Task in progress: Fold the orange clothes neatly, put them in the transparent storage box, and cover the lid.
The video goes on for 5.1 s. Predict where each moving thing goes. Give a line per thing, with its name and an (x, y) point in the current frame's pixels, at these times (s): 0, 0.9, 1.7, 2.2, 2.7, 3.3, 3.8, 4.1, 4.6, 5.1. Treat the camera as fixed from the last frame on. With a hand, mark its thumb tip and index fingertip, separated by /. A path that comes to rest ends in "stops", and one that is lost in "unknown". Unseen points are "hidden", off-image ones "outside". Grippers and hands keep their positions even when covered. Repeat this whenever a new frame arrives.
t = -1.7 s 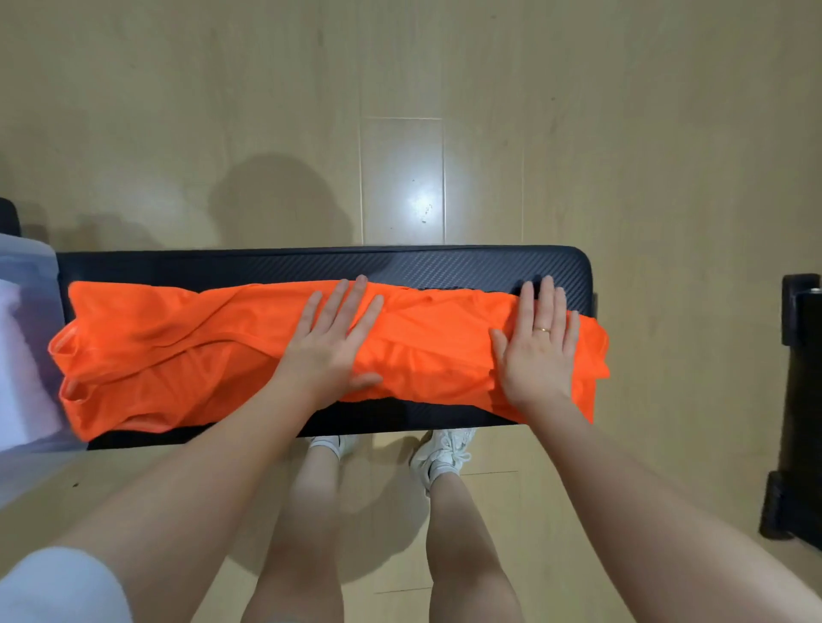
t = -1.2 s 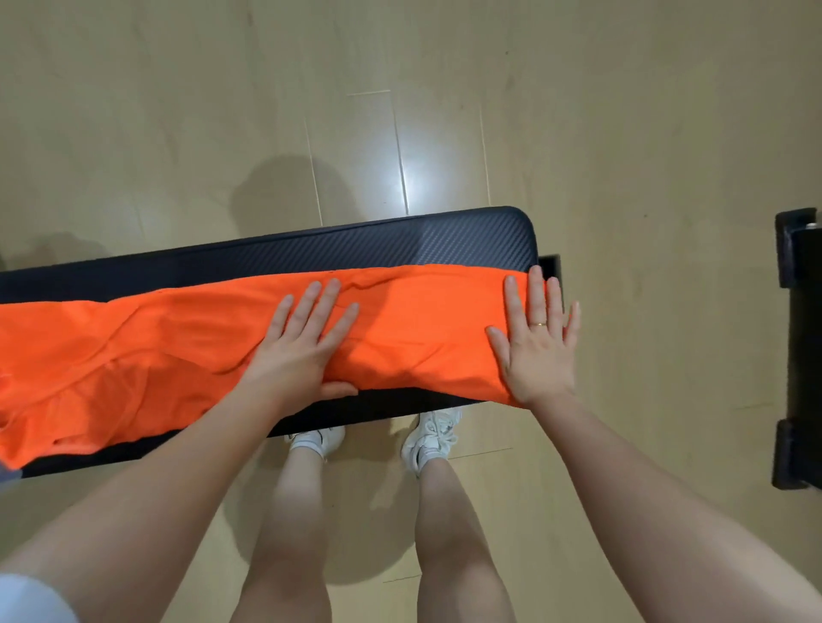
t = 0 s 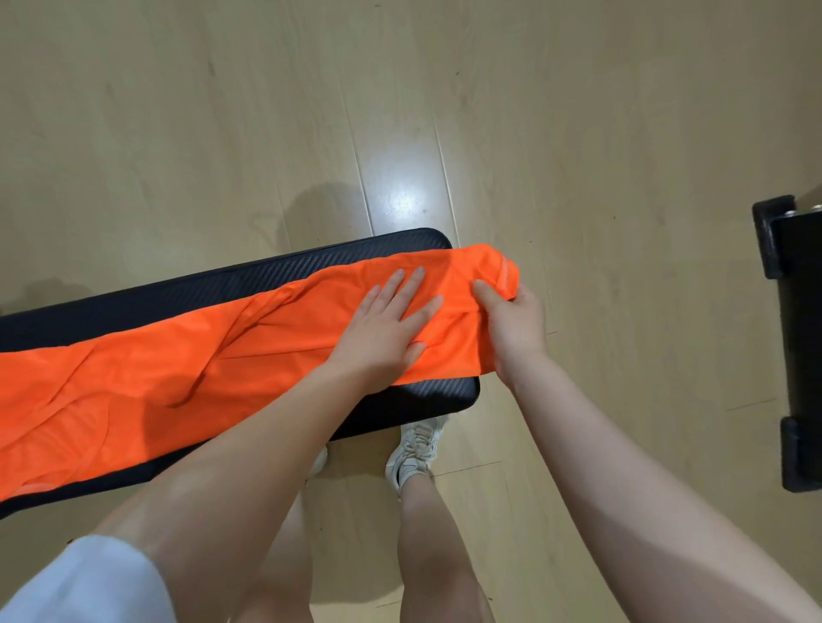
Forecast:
orange shirt: (244, 362) (146, 390) (163, 388) (148, 386) (123, 386) (47, 439) (121, 402) (182, 381) (273, 353) (276, 354)
left hand: (424, 336)/(439, 289) (277, 335)/(282, 311) (289, 440)/(272, 380) (210, 402)/(210, 389) (12, 499)/outside outside (101, 440)/(53, 433) (205, 447)/(170, 417) (353, 403)/(337, 341) (180, 313)/(195, 310)
right hand: (473, 284)/(474, 281) (352, 341)/(362, 320) (286, 368)/(300, 299) (219, 393)/(232, 329) (16, 401)/(11, 358) outside (78, 317)/(108, 342) (221, 322)/(196, 296) (348, 270)/(346, 255) (336, 282)/(344, 280)

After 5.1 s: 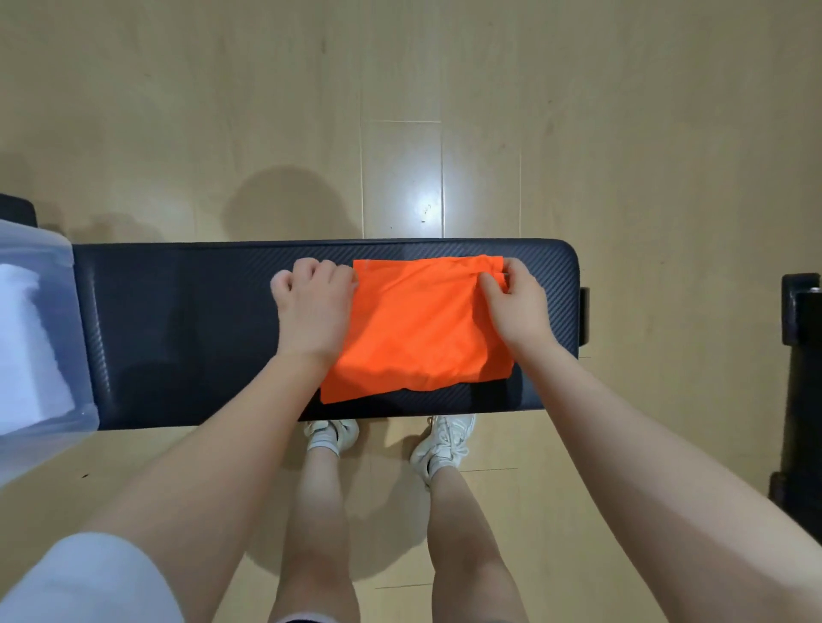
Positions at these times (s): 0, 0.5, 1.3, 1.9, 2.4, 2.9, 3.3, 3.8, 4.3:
orange shirt: (417, 325) (403, 319) (404, 313) (391, 322) (336, 322) (328, 316) (337, 319) (335, 326) (325, 310)
left hand: (346, 271)/(347, 271) (323, 256)/(325, 261) (383, 372)/(370, 271) (423, 348)/(429, 282) (299, 310)/(299, 288) (273, 293)/(281, 302) (269, 291)/(276, 282) (362, 285)/(365, 280) (352, 237)/(355, 244)
right hand: (488, 271)/(488, 270) (475, 264)/(473, 281) (454, 299)/(480, 259) (434, 327)/(451, 303) (321, 343)/(321, 306) (294, 326)/(320, 248) (311, 404)/(329, 349) (376, 316)/(385, 316) (377, 352)/(369, 350)

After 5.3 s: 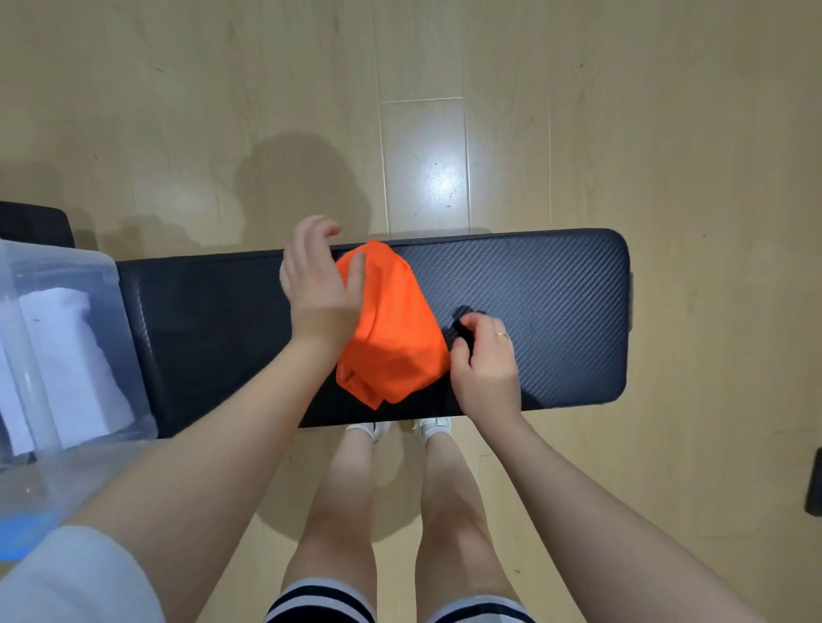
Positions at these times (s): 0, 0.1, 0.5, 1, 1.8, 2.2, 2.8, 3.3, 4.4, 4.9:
orange shirt: (389, 324) (376, 324) (376, 332) (191, 391) (35, 374) (54, 362) (62, 364) stops
clear box lid with blue handle: outside outside outside outside outside outside outside outside (129, 361) (118, 348)
left hand: (358, 252)/(334, 227) (351, 289)/(297, 271) (316, 313)/(340, 316) (16, 387)/(18, 366) outside outside outside outside outside outside
right hand: (460, 337)/(459, 321) (428, 311)/(433, 287) (376, 309)/(387, 292) (134, 415)/(157, 335) outside/(44, 321) (17, 422)/(9, 337) outside outside outside outside

